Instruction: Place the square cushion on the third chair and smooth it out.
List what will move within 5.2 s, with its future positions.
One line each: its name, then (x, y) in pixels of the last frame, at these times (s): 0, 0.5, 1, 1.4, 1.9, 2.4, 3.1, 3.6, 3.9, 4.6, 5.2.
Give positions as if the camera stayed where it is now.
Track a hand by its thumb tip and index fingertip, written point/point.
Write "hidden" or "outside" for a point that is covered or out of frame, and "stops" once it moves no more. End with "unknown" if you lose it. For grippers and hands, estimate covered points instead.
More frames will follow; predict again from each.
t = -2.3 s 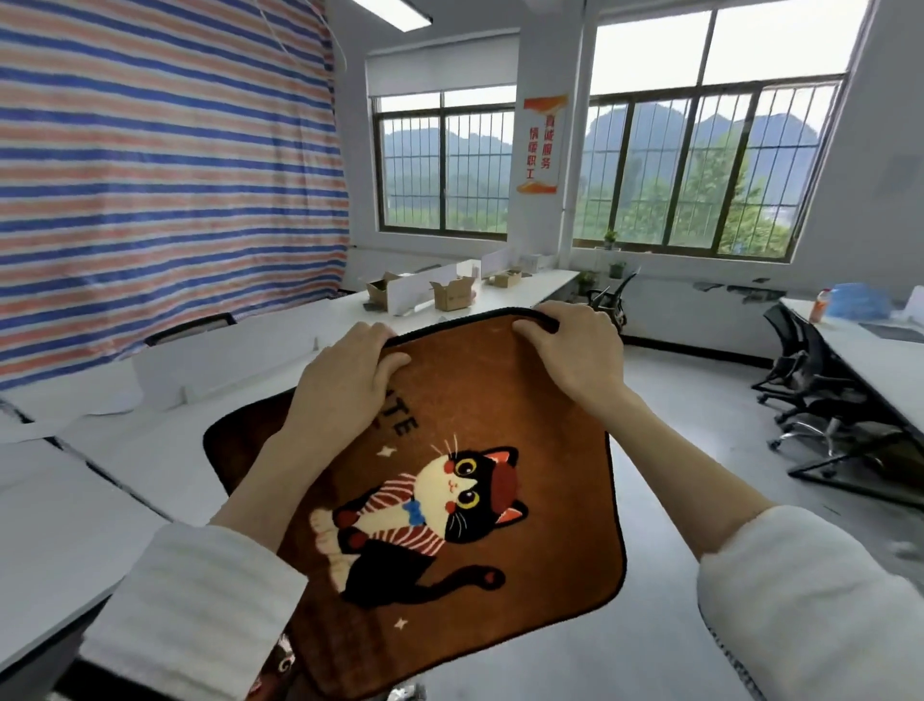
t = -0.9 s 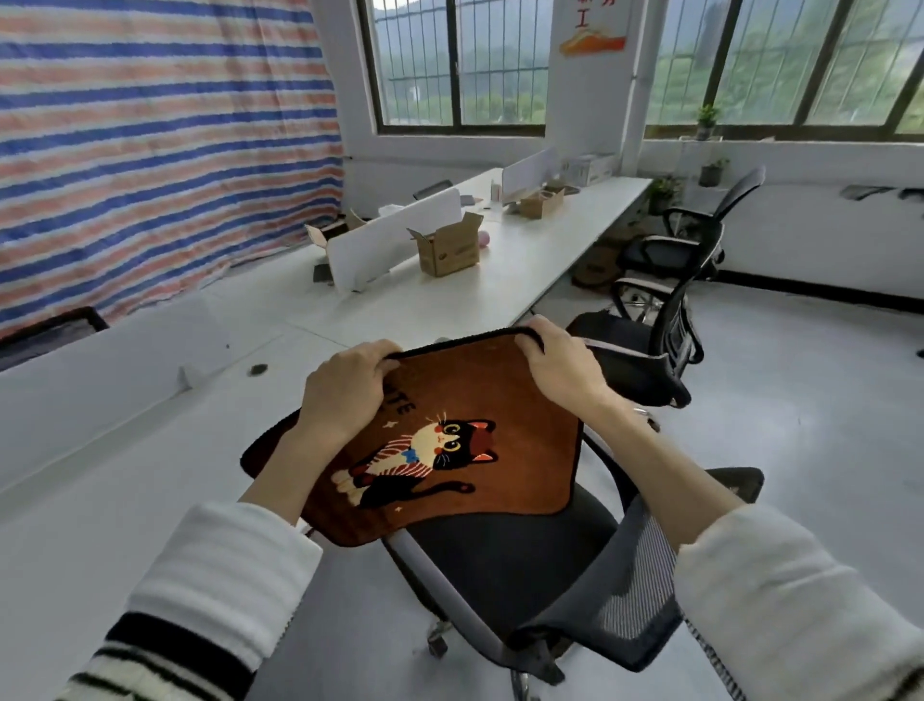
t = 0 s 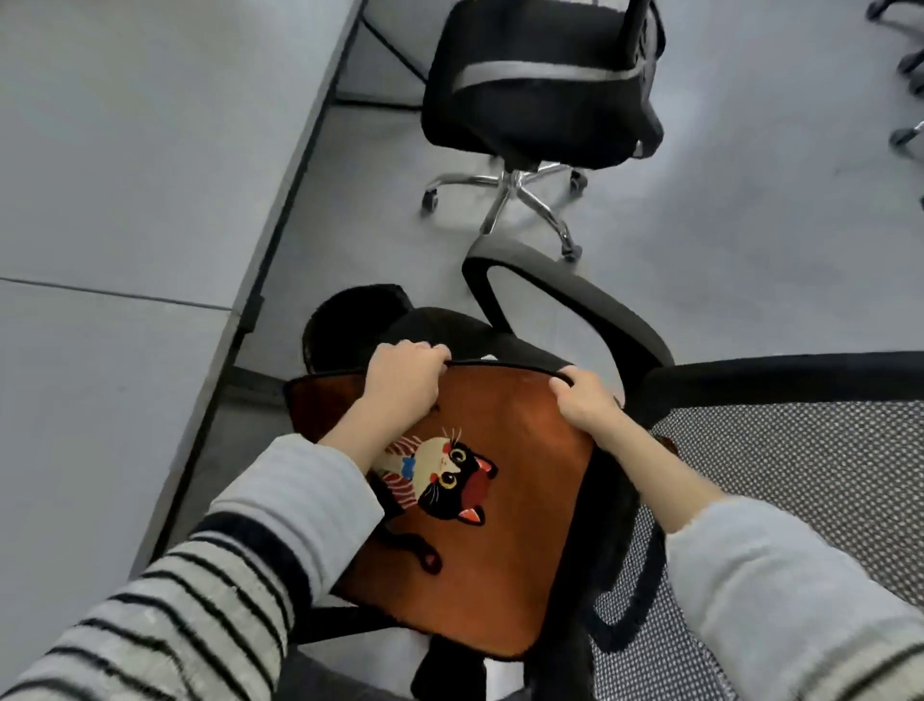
brown square cat cushion: (440, 499) (451, 471) (456, 461) stops
left hand: (438, 362)/(449, 348) (454, 479)/(446, 420) (466, 478)/(442, 418) (441, 423)/(429, 386) (444, 361)/(438, 332) (461, 399)/(455, 369) (408, 486)/(374, 461) (452, 549)/(409, 495) (468, 583)/(420, 510) (377, 639)/(350, 589) unknown
right hand: (551, 376)/(552, 370) (566, 372)/(567, 370) (554, 354)/(556, 361) (525, 387)/(536, 356) (509, 383)/(520, 354) (509, 406)/(515, 378) (505, 486)/(530, 459) (492, 546)/(507, 498) (475, 605)/(500, 522) (459, 598)/(459, 568) unknown

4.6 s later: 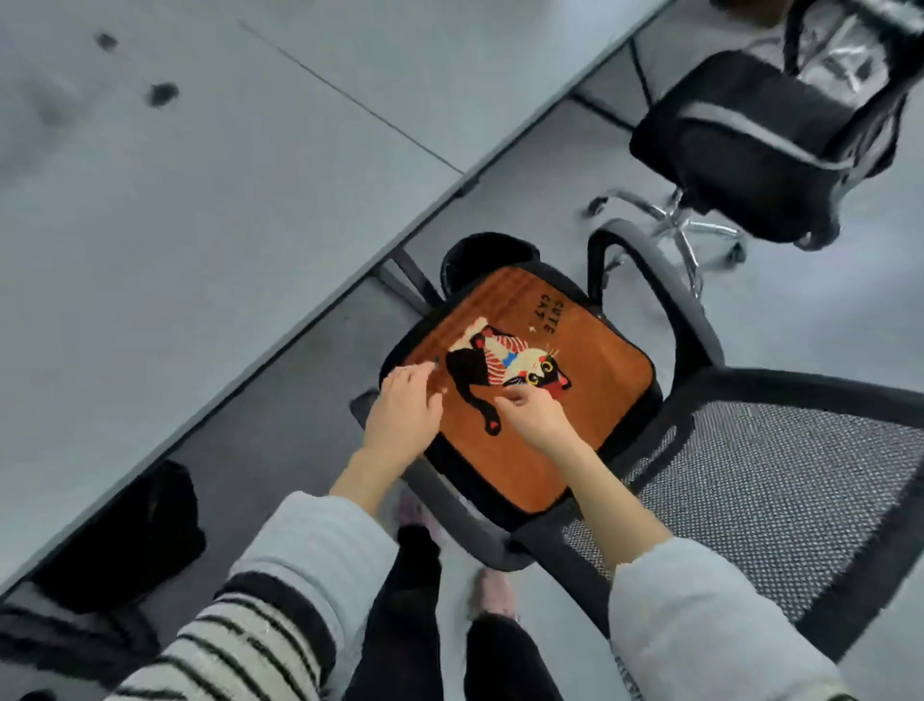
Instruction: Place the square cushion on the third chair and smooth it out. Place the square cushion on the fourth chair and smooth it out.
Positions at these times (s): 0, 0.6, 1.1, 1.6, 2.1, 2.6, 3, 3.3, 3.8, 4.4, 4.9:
right hand: (495, 396)/(498, 392) outside unknown

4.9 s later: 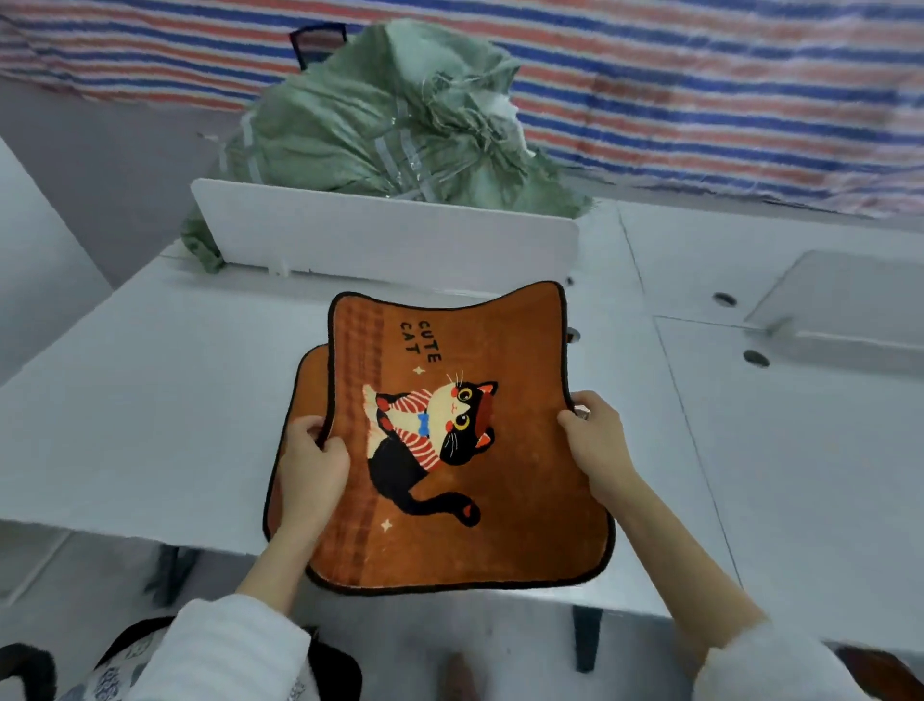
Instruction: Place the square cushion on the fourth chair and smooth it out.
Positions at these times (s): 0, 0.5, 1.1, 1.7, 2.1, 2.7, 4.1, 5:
brown square cat cushion: (455, 441) outside hidden hidden hidden hidden hidden hidden
left hand: (333, 433)/(325, 410) (738, 672)/(743, 638) unknown
right hand: (566, 408)/(554, 398) outside unknown

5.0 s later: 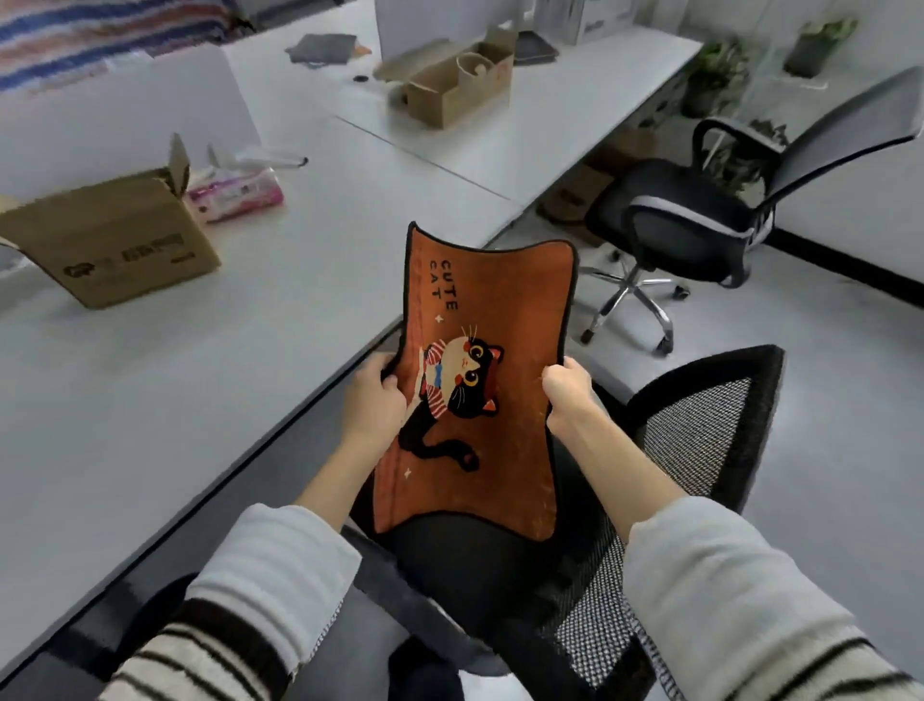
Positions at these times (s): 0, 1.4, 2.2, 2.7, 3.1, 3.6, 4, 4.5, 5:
brown square cat cushion: (474, 383) (479, 469) (475, 458) stops
left hand: (387, 372)/(398, 352) (391, 458)/(393, 451) (442, 405)/(436, 381) (481, 404)/(485, 386) (494, 417)/(499, 396) (447, 443)/(445, 417) (474, 460)/(479, 438) (446, 483)/(435, 455) (453, 516)/(462, 486)
right hand: (545, 382)/(533, 361) (562, 485)/(586, 488) (538, 416)/(559, 403) (518, 417)/(526, 400) (505, 424)/(514, 407) (531, 459)/(554, 452) (498, 464)/(512, 449) (522, 496)/(548, 488) (520, 503)/(548, 500)

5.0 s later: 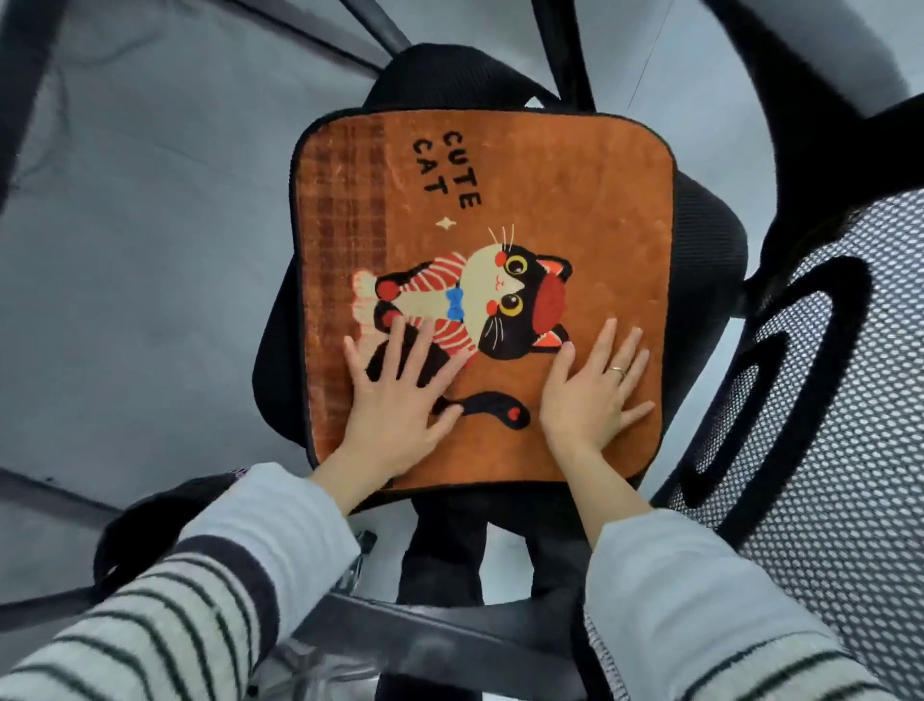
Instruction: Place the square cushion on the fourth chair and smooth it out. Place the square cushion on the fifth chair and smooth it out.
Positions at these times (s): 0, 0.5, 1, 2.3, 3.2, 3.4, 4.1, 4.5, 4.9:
left hand: (461, 402)/(462, 343) (418, 467)/(459, 423) (481, 484)/(524, 431) unknown
right hand: (572, 347)/(617, 324) (559, 377)/(628, 376) (529, 437)/(604, 372) unknown

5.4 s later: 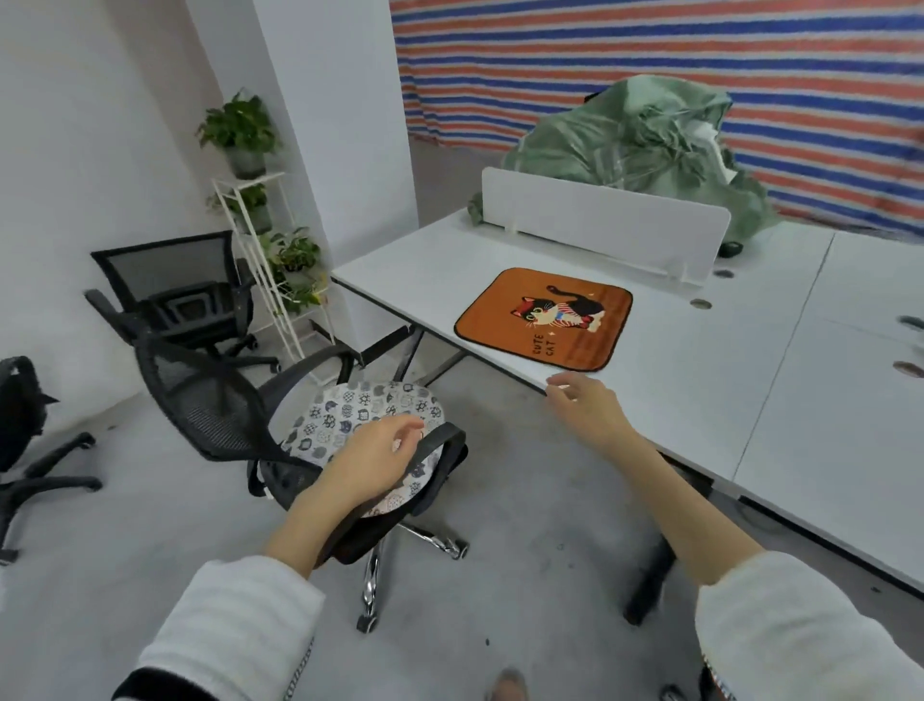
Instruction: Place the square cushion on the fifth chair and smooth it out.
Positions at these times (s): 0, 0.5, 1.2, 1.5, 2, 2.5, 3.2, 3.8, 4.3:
brown square cat cushion: (546, 318) (546, 318) (545, 324) (557, 319) (684, 335) outside hidden hidden hidden
left hand: (418, 426)/(427, 417) (475, 317)/(480, 319) (492, 298)/(480, 294) (518, 276)/(519, 285) (640, 261)/(651, 269) outside unknown
right hand: (551, 388)/(543, 382) (581, 314)/(581, 321) (608, 317)/(620, 330) (615, 302)/(614, 316) (771, 347)/(781, 345) unknown

